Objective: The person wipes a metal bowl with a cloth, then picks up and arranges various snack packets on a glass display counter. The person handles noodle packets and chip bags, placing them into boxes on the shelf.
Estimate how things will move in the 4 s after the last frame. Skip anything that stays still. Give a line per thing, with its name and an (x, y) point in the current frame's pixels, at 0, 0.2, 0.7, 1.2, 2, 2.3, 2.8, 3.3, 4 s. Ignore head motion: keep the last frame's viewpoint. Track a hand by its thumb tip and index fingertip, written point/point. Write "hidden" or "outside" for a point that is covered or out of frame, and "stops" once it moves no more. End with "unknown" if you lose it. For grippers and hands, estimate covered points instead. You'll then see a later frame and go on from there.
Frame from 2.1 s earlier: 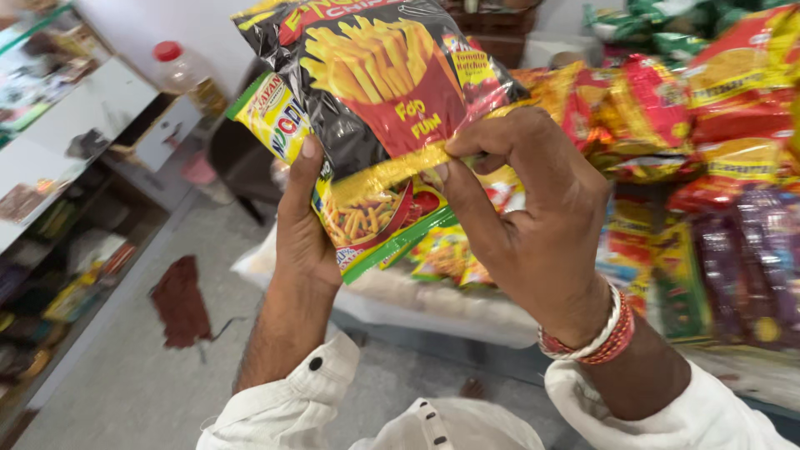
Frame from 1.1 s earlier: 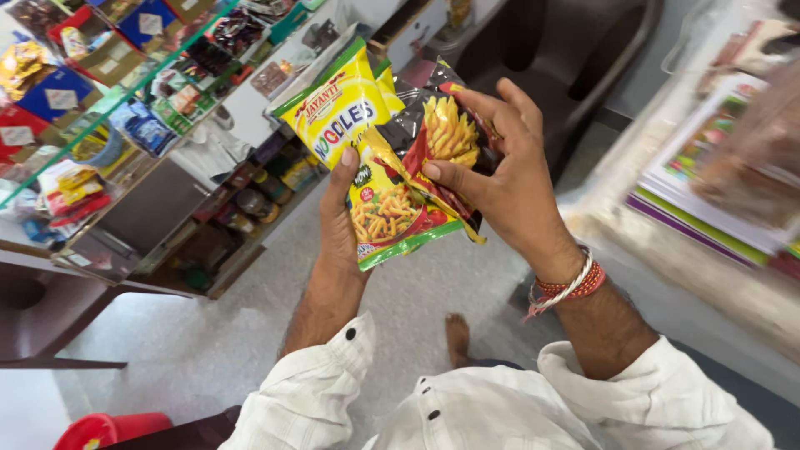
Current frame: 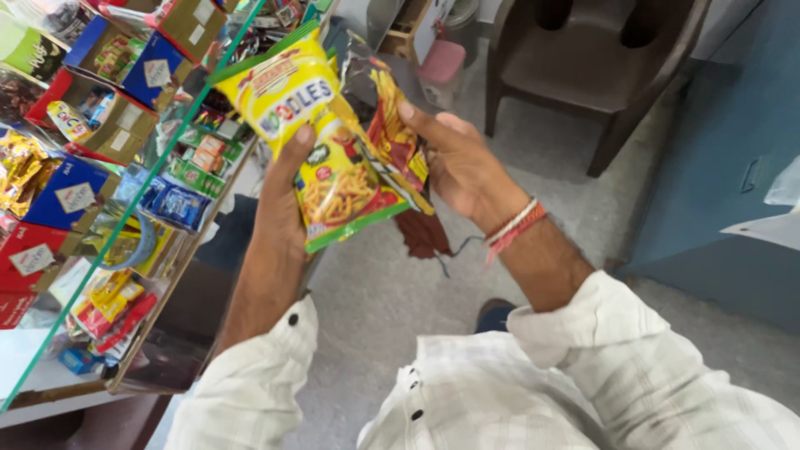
black Finger Chips packet: (390, 125) (361, 111) (304, 32) (216, 15) outside outside outside (28, 21) (5, 74)
black Finger Chips packet: hidden hidden hidden (171, 31) hidden hidden hidden outside outside
yellow Jayanti Noodles packet: (312, 140) (283, 123) (228, 77) (149, 82) (118, 42) (122, 33) (34, 94) outside outside
yellow Jayanti Noodles packet: hidden hidden hidden hidden hidden hidden (82, 78) outside outside
left hand: (308, 134)/(327, 114) (281, 114)/(295, 94) (223, 63)/(235, 52) (130, 72)/(158, 68) (103, 28)/(137, 27) (107, 17)/(136, 16) (4, 78)/(37, 80) outside outside
right hand: (410, 107)/(391, 112) (379, 97)/(360, 97) (313, 60)/(318, 41) (225, 24)/(236, 15) outside outside outside (22, 3)/(40, 11) outside/(7, 54)

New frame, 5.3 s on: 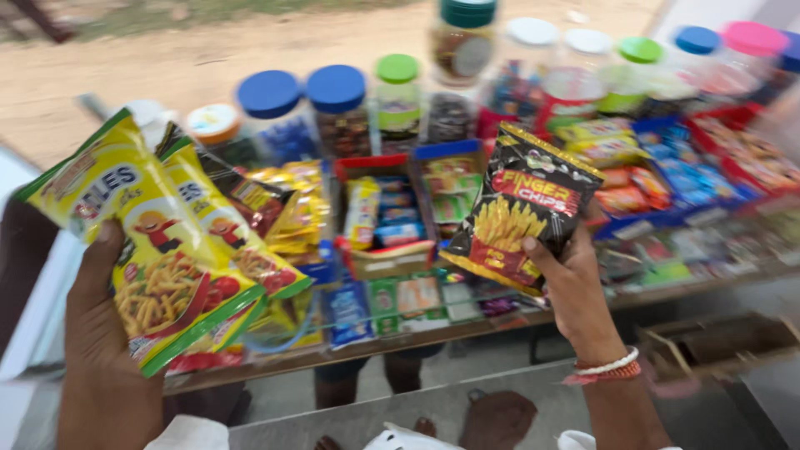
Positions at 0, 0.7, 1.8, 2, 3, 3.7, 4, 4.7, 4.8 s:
black Finger Chips packet: (522, 210) (82, 187) (63, 181) (70, 179) outside stops
black Finger Chips packet: (244, 194) outside (15, 230) (17, 226) (85, 225) (172, 177) (212, 162) (217, 186) (215, 187)
yellow Jayanti Noodles packet: (144, 244) outside outside outside outside outside (80, 204) (124, 187) (101, 186)
yellow Jayanti Noodles packet: (225, 238) outside outside outside outside outside outside outside outside
left hand: (58, 241)/(104, 209) outside outside outside outside/(16, 254) outside/(22, 225) (55, 198)/(81, 176) (115, 185)/(116, 170) (92, 182)/(100, 169)
right hand: (526, 238)/(541, 209) (194, 193)/(216, 172) (203, 187)/(180, 142) (200, 195)/(186, 147) (79, 245)/(99, 222) (178, 194)/(233, 142) (212, 190)/(266, 142) (216, 212)/(267, 165) (214, 210)/(267, 165)

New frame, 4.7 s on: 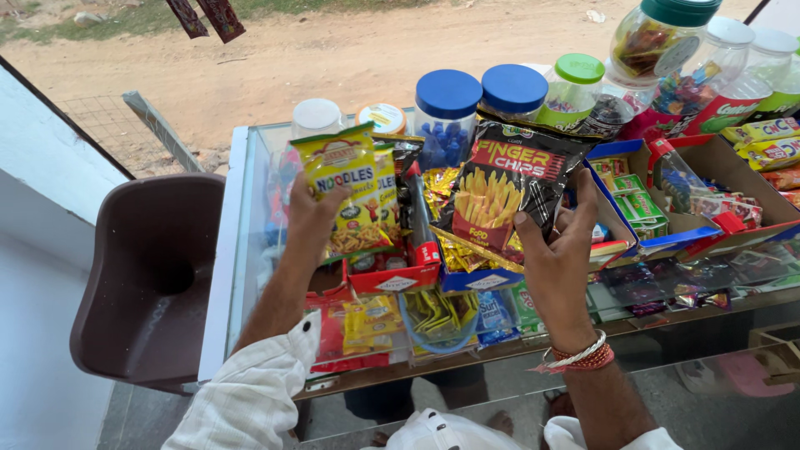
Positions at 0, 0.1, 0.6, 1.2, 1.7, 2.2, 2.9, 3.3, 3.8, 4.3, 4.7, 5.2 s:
black Finger Chips packet: (510, 190) (506, 190) (494, 195) (341, 220) (303, 328) (395, 334) (400, 336) (401, 341) (339, 338) (264, 311) (290, 337) (300, 339)
yellow Jayanti Noodles packet: (346, 190) (329, 189) (362, 174) (302, 250) (278, 398) (381, 283) (379, 284) (380, 286) (341, 311) (304, 334) (263, 406) (253, 399)
yellow Jayanti Noodles packet: (385, 194) (392, 198) (392, 198) (392, 198) (392, 198) (351, 189) (357, 215) (366, 217) stops
left hand: (345, 188)/(333, 172) (330, 185)/(323, 171) (349, 170)/(351, 156) (281, 213)/(272, 189) (296, 333)/(295, 294) (383, 360)/(397, 302) (388, 364)/(394, 304) (389, 365)/(396, 303) (329, 351)/(325, 309) (244, 326)/(262, 310) (270, 336)/(277, 311) (290, 334)/(310, 311)
right hand: (519, 217)/(578, 167) (517, 215)/(577, 167) (506, 221)/(560, 177) (370, 223)/(392, 168) (355, 209)/(369, 159) (384, 179)/(388, 147) (367, 199)/(395, 133) (366, 203)/(381, 150) (386, 181)/(414, 128) (373, 310)/(369, 283) (375, 312)/(367, 286) (383, 309)/(368, 291)

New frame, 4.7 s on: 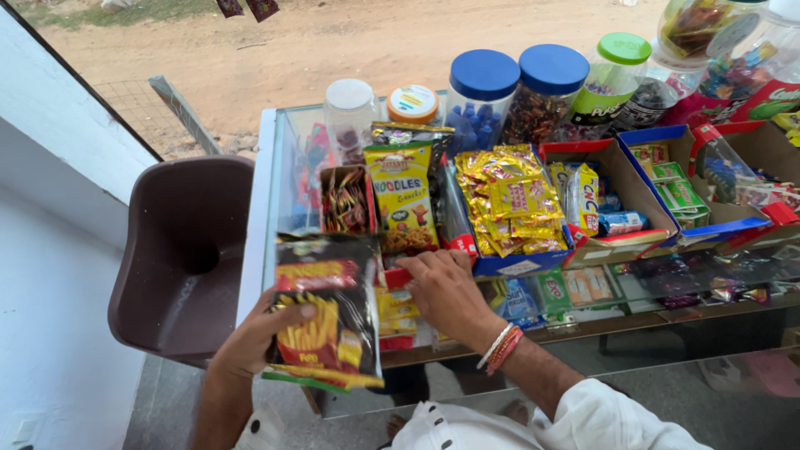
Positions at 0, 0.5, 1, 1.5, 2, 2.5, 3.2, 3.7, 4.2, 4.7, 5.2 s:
black Finger Chips packet: (325, 310) (336, 311) (315, 312) (445, 263) (737, 288) outside outside outside outside outside outside
yellow Jayanti Noodles packet: (300, 375) (292, 366) (398, 311) (507, 253) outside outside outside outside outside outside outside
left hand: (308, 307)/(311, 285) (328, 305)/(344, 286) (306, 297)/(319, 275) (415, 275)/(424, 239) (656, 277)/(668, 277) outside/(789, 304) (753, 203)/(758, 205) outside/(791, 168) outside outside outside
right hand: (410, 288)/(402, 262) (417, 285)/(402, 267) (414, 289)/(397, 259) (518, 258)/(512, 223) (777, 299)/(746, 272) outside outside outside outside outside outside

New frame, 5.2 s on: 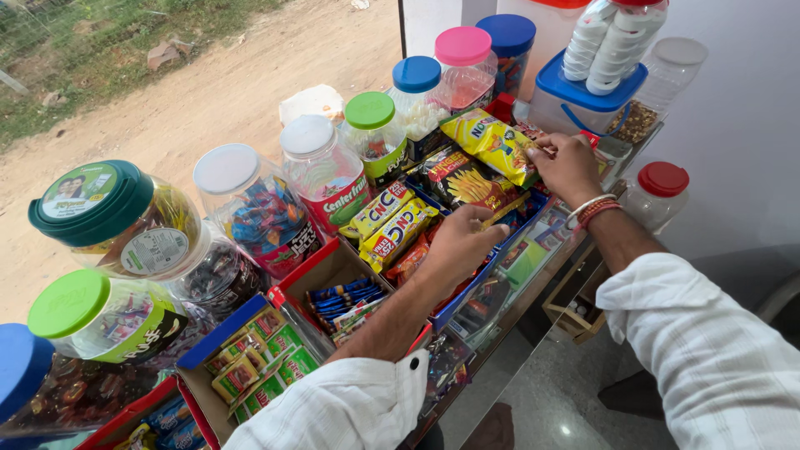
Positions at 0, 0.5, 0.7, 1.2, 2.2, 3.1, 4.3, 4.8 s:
left hand: (505, 229)/(488, 214) (514, 231)/(503, 222) (519, 257)/(505, 232) (533, 436)/(558, 388) unknown
right hand: (530, 152)/(539, 144) (539, 143)/(552, 142) (531, 184)/(541, 173) (546, 425)/(554, 366) unknown

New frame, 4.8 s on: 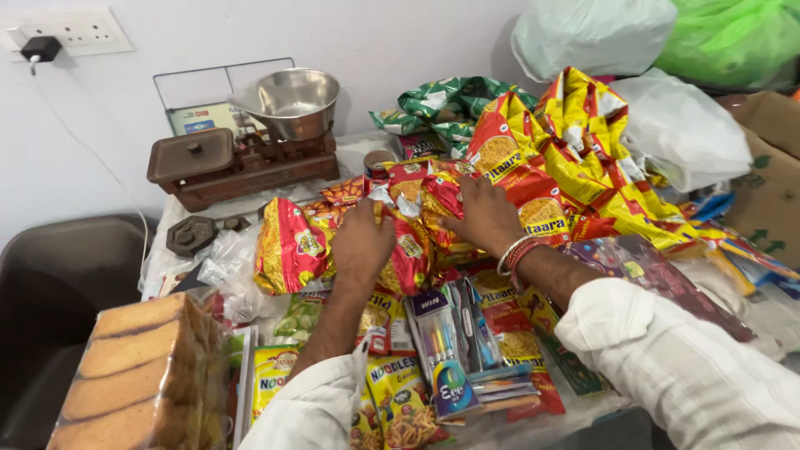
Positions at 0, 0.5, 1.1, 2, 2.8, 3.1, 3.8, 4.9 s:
strip of red and gold snack packets: (381, 238) (373, 181) (387, 175) (369, 200) (394, 206) (391, 204) (367, 214) (367, 214)
red and yellow chips packet: hidden hidden hidden hidden (403, 89) (402, 61) (244, 211) (187, 265)
red snack packet: (346, 191) (346, 191) (346, 191) (346, 191) (346, 191) (346, 191) (346, 191) (320, 52)
left hand: (387, 217)/(371, 208) (326, 145)/(327, 149) (351, 146)/(354, 143) (343, 187)/(282, 172) (353, 190)/(308, 180) (360, 184)/(319, 159) (155, 219)/(219, 167) (110, 263)/(150, 226)
right hand: (442, 223)/(464, 173) (487, 88)/(497, 82) (494, 99)/(505, 81) (363, 139)/(366, 132) (393, 75)/(403, 75) (423, 29)/(421, 23) (271, 103)/(258, 114) (347, 59)/(347, 71)

